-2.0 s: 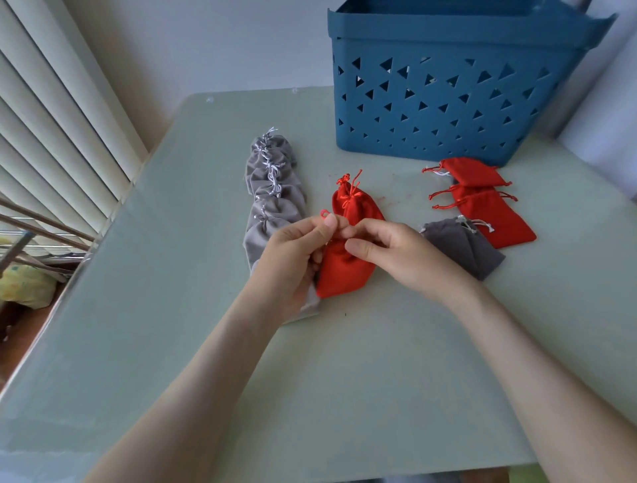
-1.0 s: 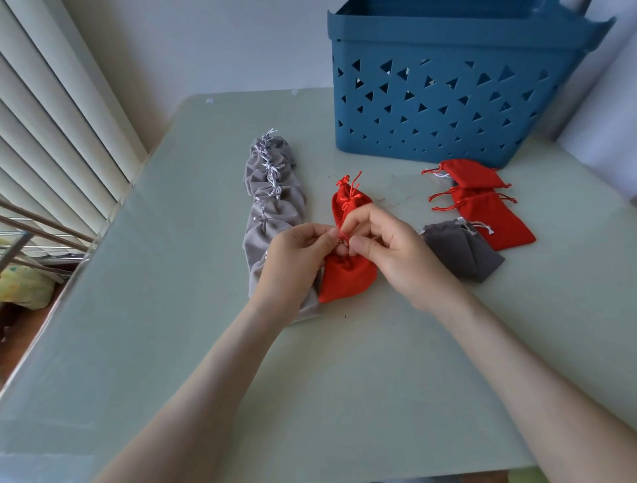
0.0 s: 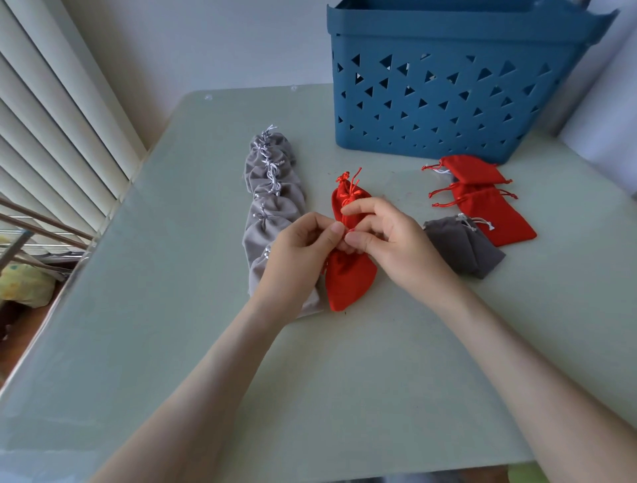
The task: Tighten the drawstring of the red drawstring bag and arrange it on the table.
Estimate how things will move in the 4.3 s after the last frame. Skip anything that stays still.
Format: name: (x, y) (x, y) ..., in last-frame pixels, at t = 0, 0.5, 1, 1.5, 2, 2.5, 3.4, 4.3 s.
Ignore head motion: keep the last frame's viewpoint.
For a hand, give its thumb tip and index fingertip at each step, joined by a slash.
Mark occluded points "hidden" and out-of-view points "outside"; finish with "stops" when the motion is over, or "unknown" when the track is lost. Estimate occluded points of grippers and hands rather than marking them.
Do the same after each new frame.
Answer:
red drawstring bag: (348, 276) (346, 279) (344, 277) (358, 280) (353, 284) (355, 292) (345, 283) (364, 263)
left hand: (339, 226)/(346, 238) (339, 219)/(348, 230) (336, 217)/(346, 224) (349, 226)/(360, 233) (355, 237)/(356, 238) (345, 248)/(345, 252) (342, 238)/(336, 239) (338, 222)/(336, 224)
right hand: (342, 235)/(338, 219) (341, 232)/(339, 241) (336, 236)/(345, 241) (357, 234)/(347, 242) (351, 245)/(352, 252) (344, 252)/(348, 254) (353, 239)/(341, 233) (349, 225)/(352, 229)

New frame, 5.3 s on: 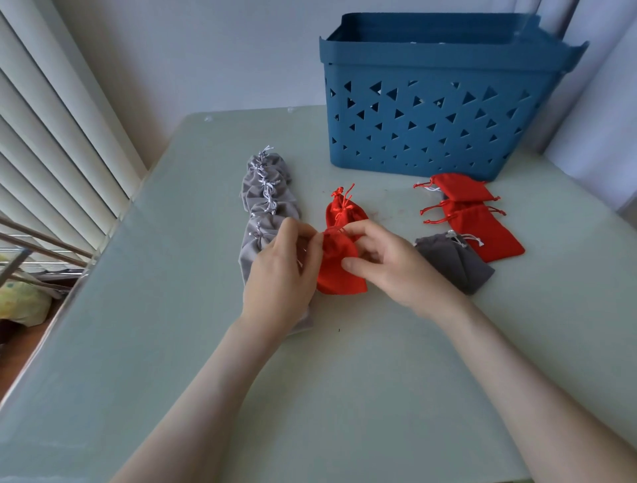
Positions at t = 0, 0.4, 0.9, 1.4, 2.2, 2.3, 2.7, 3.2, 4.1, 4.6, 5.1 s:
red drawstring bag: (339, 264) (358, 251) (355, 243) stops
red drawstring bag: (485, 232) (485, 232) (485, 232) (513, 234) (485, 193) (474, 184) (376, 245) (339, 274) (365, 352) (397, 351) (378, 321)
left hand: (320, 235)/(314, 239) (327, 245)/(323, 239) (333, 258)/(334, 259) (407, 223)/(406, 230) (417, 220)/(417, 224) (405, 220)/(416, 221) (329, 224)/(353, 216) (301, 218)/(324, 228) (364, 270)/(373, 288) (380, 278)/(372, 315) (348, 251)/(373, 270)
right hand: (337, 261)/(333, 235) (368, 244)/(367, 225) (389, 230)/(386, 224) (469, 222)/(465, 206) (497, 183)/(496, 172) (476, 174)/(477, 159) (374, 225)/(377, 202) (367, 225)/(363, 234) (367, 240)/(362, 255) (332, 261)/(343, 267) (350, 244)/(355, 251)

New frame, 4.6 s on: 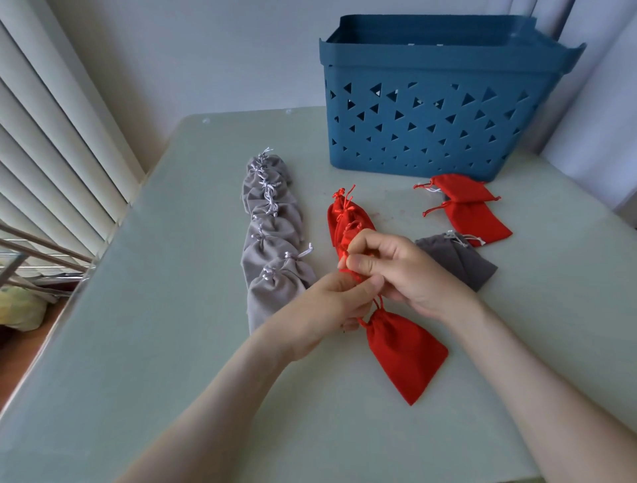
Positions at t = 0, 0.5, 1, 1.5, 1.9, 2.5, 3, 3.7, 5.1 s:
red drawstring bag: (404, 352) (385, 322) (368, 319) (380, 313) (362, 323) (355, 306) (349, 284) (347, 321) (357, 312)
left hand: (385, 279)/(377, 316) (352, 252)/(378, 271) (338, 243)/(351, 251) (342, 267)/(346, 264) (341, 261)/(333, 263) (313, 255)/(328, 249) (327, 244)/(330, 255) (346, 241)/(333, 272) (346, 250)/(351, 266)
right hand: (337, 262)/(348, 268) (354, 245)/(359, 252) (343, 267)/(341, 252) (352, 266)/(346, 251) (349, 261)/(330, 254) (363, 245)/(362, 251) (353, 246)/(340, 228) (344, 269)/(335, 274) (343, 251)/(348, 247)

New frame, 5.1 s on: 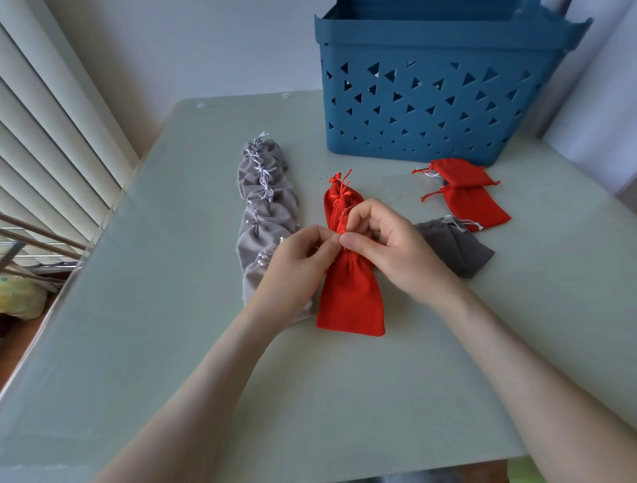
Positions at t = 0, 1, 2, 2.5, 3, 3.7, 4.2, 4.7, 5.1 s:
left hand: (341, 235)/(346, 250) (343, 236)/(343, 239) (329, 235)/(336, 242) (345, 242)/(346, 238) (336, 239)/(344, 237) (338, 234)/(337, 244) (339, 240)/(337, 248) (334, 237)/(337, 248) (335, 235)/(343, 247)
right hand: (338, 236)/(343, 232) (342, 240)/(353, 261) (342, 241)/(337, 245) (343, 239)/(338, 225) (336, 242)/(333, 234) (343, 239)/(346, 242) (343, 238)/(343, 244) (331, 249)/(338, 232) (338, 250)/(338, 243)

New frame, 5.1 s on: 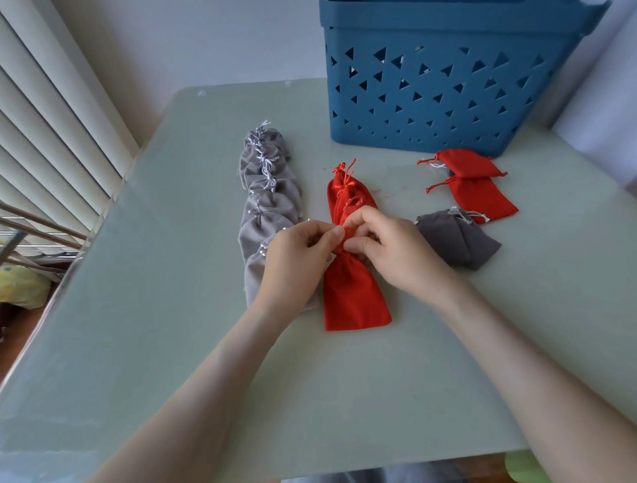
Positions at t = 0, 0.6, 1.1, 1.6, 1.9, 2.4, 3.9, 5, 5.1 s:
red drawstring bag: (354, 294) (372, 286) (353, 293) (363, 294) (364, 291) (366, 273) (354, 256) (372, 247) (373, 252)
left hand: (339, 226)/(347, 238) (353, 228)/(358, 234) (342, 232)/(346, 232) (344, 246)/(345, 246) (342, 239)/(342, 238) (340, 222)/(340, 219) (329, 212)/(325, 228) (334, 222)/(339, 215) (345, 212)/(347, 208)
right hand: (342, 241)/(342, 234) (358, 236)/(342, 241) (353, 242)/(351, 246) (346, 245)/(348, 248) (348, 236)/(349, 242) (348, 223)/(337, 219) (359, 218)/(359, 221) (369, 220)/(375, 196) (384, 203)/(382, 193)

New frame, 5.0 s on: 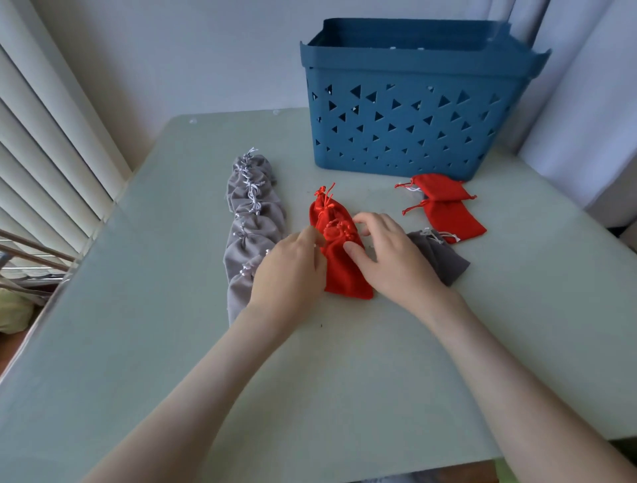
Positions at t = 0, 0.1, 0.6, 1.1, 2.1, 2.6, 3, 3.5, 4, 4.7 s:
red drawstring bag: (453, 220) (453, 220) (446, 216) (478, 220) (320, 278) (305, 295) (321, 346) (333, 381) (350, 346) (330, 325)
left hand: (313, 243)/(318, 236) (323, 233)/(326, 230) (416, 222)/(410, 215) (431, 237)/(428, 227) (275, 224)/(303, 233) (249, 226)/(258, 248) (309, 268)/(316, 293) (326, 305)/(339, 325) (319, 265)/(331, 309) (304, 252)/(327, 275)
right hand: (347, 241)/(352, 218) (359, 225)/(359, 216) (455, 217)/(487, 207) (481, 217)/(475, 213) (336, 212)/(322, 234) (347, 230)/(341, 251) (335, 252)/(328, 261) (303, 275)/(313, 271) (313, 256)/(306, 252) (323, 240)/(326, 242)

